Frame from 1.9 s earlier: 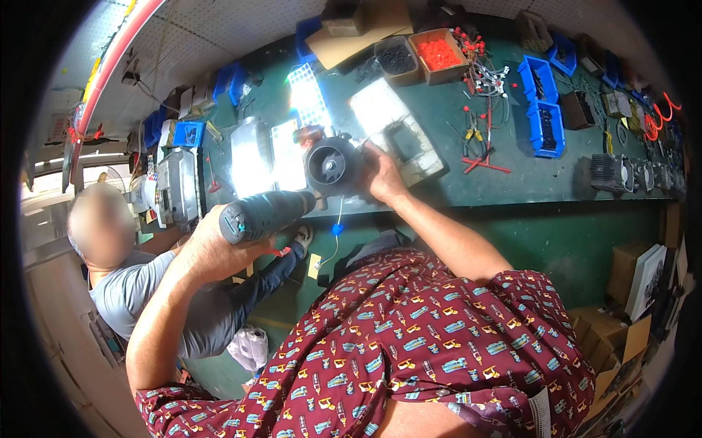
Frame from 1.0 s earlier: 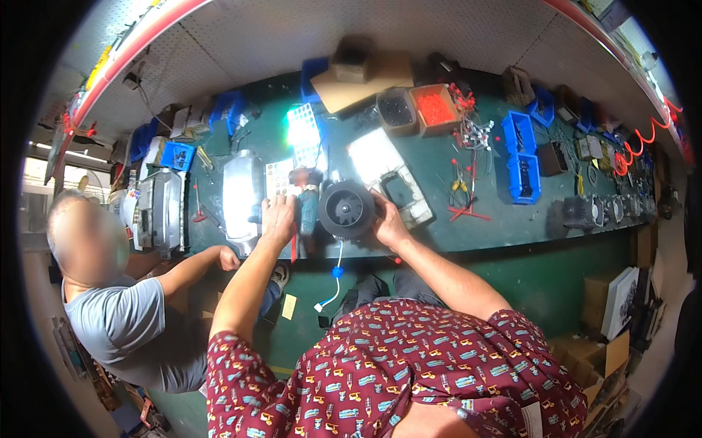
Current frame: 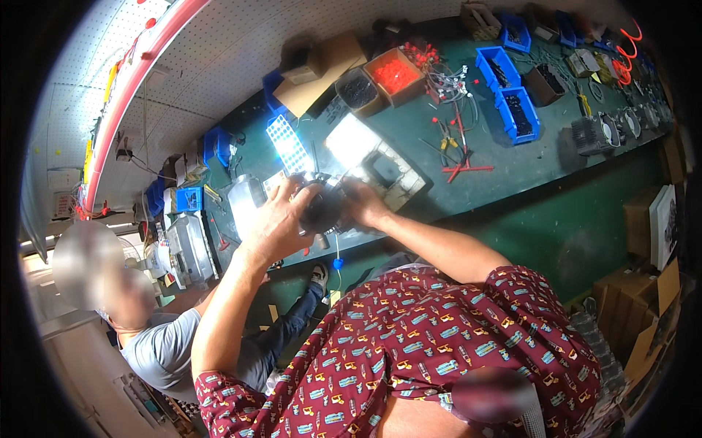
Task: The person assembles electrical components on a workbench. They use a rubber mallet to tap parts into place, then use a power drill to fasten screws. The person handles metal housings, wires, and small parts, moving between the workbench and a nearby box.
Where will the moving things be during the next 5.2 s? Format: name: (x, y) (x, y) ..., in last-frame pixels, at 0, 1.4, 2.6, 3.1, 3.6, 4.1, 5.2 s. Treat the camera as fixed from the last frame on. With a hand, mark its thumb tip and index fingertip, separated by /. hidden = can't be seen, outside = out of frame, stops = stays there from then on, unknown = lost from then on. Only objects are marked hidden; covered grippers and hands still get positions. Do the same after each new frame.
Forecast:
teal cordless power drill: hidden hidden (273, 266) (281, 267) (278, 262) (275, 246) (281, 245)
left hand: (305, 235)/(317, 187) (309, 224)/(305, 198) (284, 286)/(279, 274) (290, 290)/(280, 266) (286, 287)/(277, 264) (275, 271)/(271, 263) (282, 270)/(278, 250)
right hand: (341, 200)/(337, 185) (348, 222)/(360, 181) (333, 225)/(348, 183) (330, 225)/(347, 184) stops

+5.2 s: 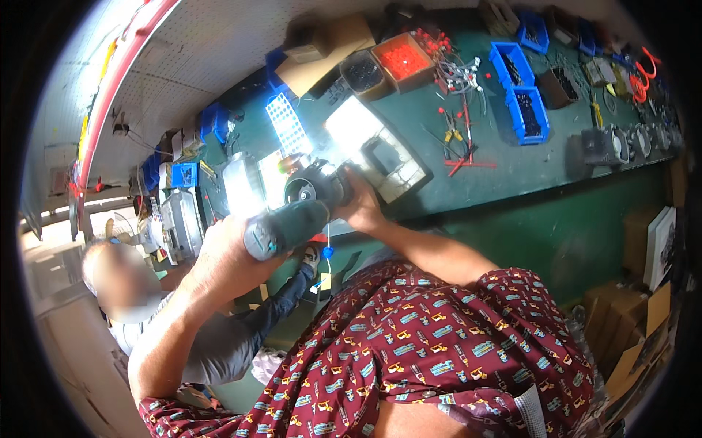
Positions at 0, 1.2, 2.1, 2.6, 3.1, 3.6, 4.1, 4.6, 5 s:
teal cordless power drill: (285, 228) (275, 191) (269, 235) (298, 152) (301, 150) (276, 175) (339, 127) (397, 127) (394, 133)
motor assembly with black fan: (315, 187) (363, 177) (380, 163) (380, 161) (375, 170) (356, 180) (330, 186) (318, 202) (309, 193)
left hand: (284, 254)/(280, 232) (275, 242)/(265, 218) (274, 265)/(260, 241) (259, 220)/(253, 204) (249, 219)/(256, 207) (251, 217)/(248, 201) (310, 161)/(323, 125) (381, 131)/(389, 116) (307, 218)/(295, 183)
right hand: (328, 210)/(346, 168) (357, 198)/(360, 171) (373, 183)/(373, 170) (376, 186)/(373, 172) (366, 191)/(369, 175) (359, 203)/(363, 168) (341, 207)/(351, 167) (323, 216)/(341, 173) (321, 214)/(337, 171)

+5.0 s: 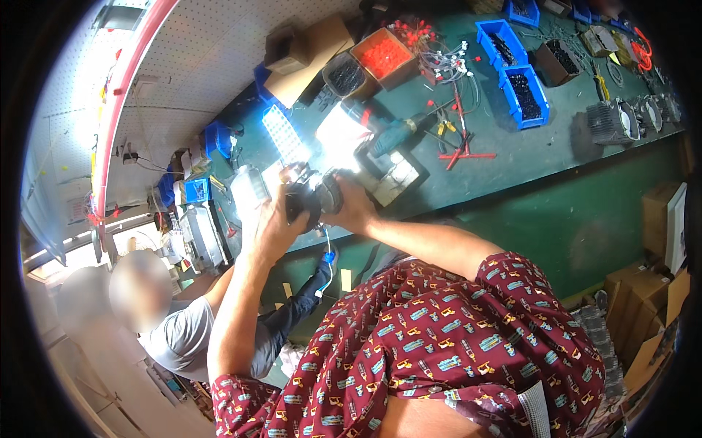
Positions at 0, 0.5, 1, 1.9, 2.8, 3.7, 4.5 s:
motor assembly with black fan: (310, 198) (301, 196) (321, 181) (321, 181) (321, 181) (321, 181) hidden
left hand: (302, 224)/(289, 192) (292, 227)/(284, 192) (435, 205)/(440, 196) (573, 140)/(553, 123) (589, 112)/(577, 84) (621, 122)/(616, 105) (661, 122)/(662, 118)
right hand: (323, 217)/(336, 174) (318, 214)/(333, 169) (497, 254)/(501, 256) (580, 262)/(578, 262) (619, 190)/(617, 188) (638, 207)/(637, 209) (641, 215)/(638, 217)

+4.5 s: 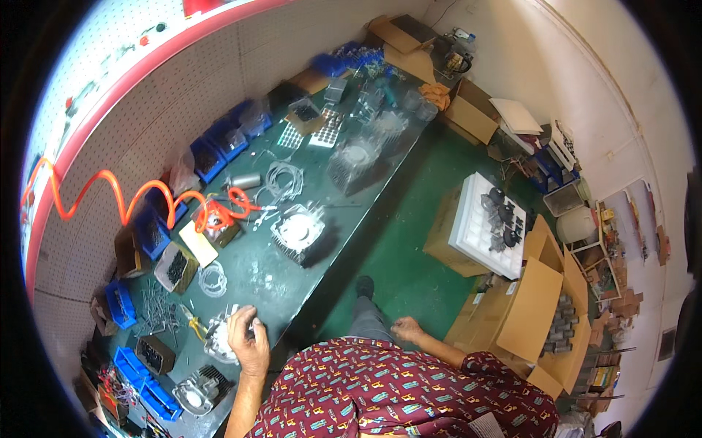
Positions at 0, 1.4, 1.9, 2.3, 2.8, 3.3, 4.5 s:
left hand: (255, 321)/(253, 313) (347, 195)/(342, 196) (343, 189)/(329, 186) stops
right hand: (391, 328)/(393, 326) (380, 161)/(372, 151) (359, 176)/(357, 178) stops

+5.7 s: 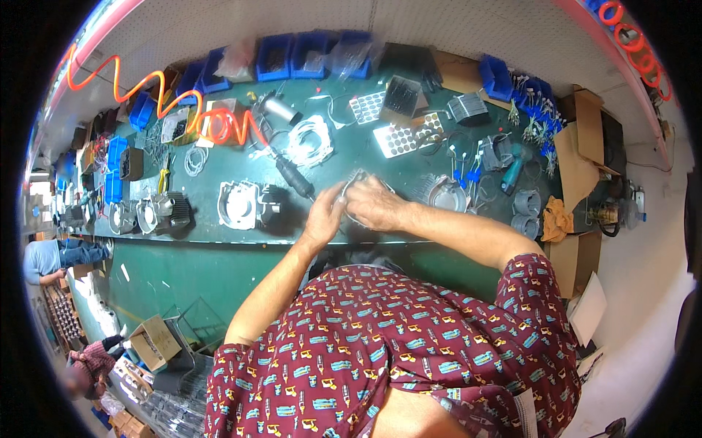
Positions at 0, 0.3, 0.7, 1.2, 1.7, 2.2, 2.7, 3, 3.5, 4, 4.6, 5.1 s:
finned metal motor housing: (365, 200) (367, 205) (363, 201) (368, 202) (370, 199) (375, 201) (370, 201) (355, 212) (280, 311) (258, 355) (205, 347) (146, 345)
gray metal cylinder insert: hidden (363, 202) (361, 201) (378, 177) (410, 146) (393, 150) (390, 154) (381, 151) (374, 165) (386, 147) hidden hidden
left hand: (342, 200)/(344, 184) (341, 200)/(342, 183) (338, 203)/(340, 183) (337, 199)/(336, 183) (375, 224)/(366, 202) (372, 208)/(363, 204) (359, 210)/(334, 188) (341, 226)/(326, 206) (286, 329)/(275, 321) (268, 365)/(268, 361) (211, 355)/(211, 351) (152, 351)/(152, 346)
right hand: (356, 213)/(355, 211) (367, 196)/(362, 189) (368, 210)/(365, 189) (392, 187)/(402, 158) (411, 155)/(426, 136) (391, 155)/(401, 142) (392, 163)/(402, 147) (382, 156)/(389, 139) (374, 166)/(384, 145) (396, 134)/(397, 124) (199, 256)/(201, 263) (123, 325)/(124, 325)

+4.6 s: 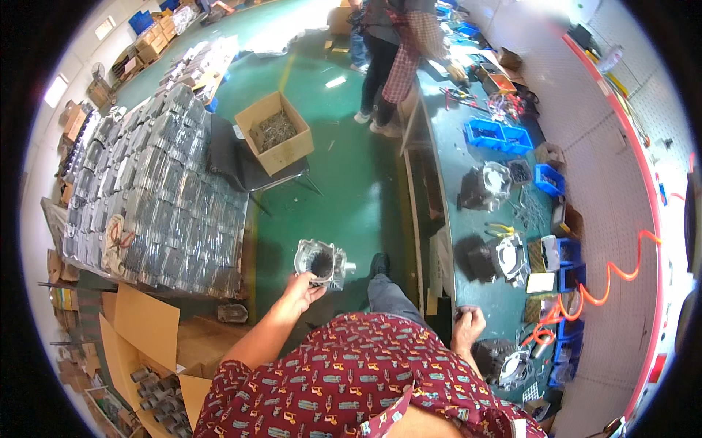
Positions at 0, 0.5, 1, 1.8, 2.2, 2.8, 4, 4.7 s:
finned metal motor housing: (321, 264) (306, 152) (299, 84) (256, 63) (257, 46) hidden hidden outside
left hand: (313, 274)/(316, 271) (301, 164)/(304, 162) (296, 91)/(298, 91) (254, 65)/(257, 66) (254, 47)/(256, 49) (260, 30)/(261, 33) outside outside
right hand: (466, 311)/(459, 312) (350, 130)/(346, 130) (315, 67)/(319, 68) (328, 46)/(331, 48) (341, 46)/(344, 48) (324, 2)/(326, 4) outside outside

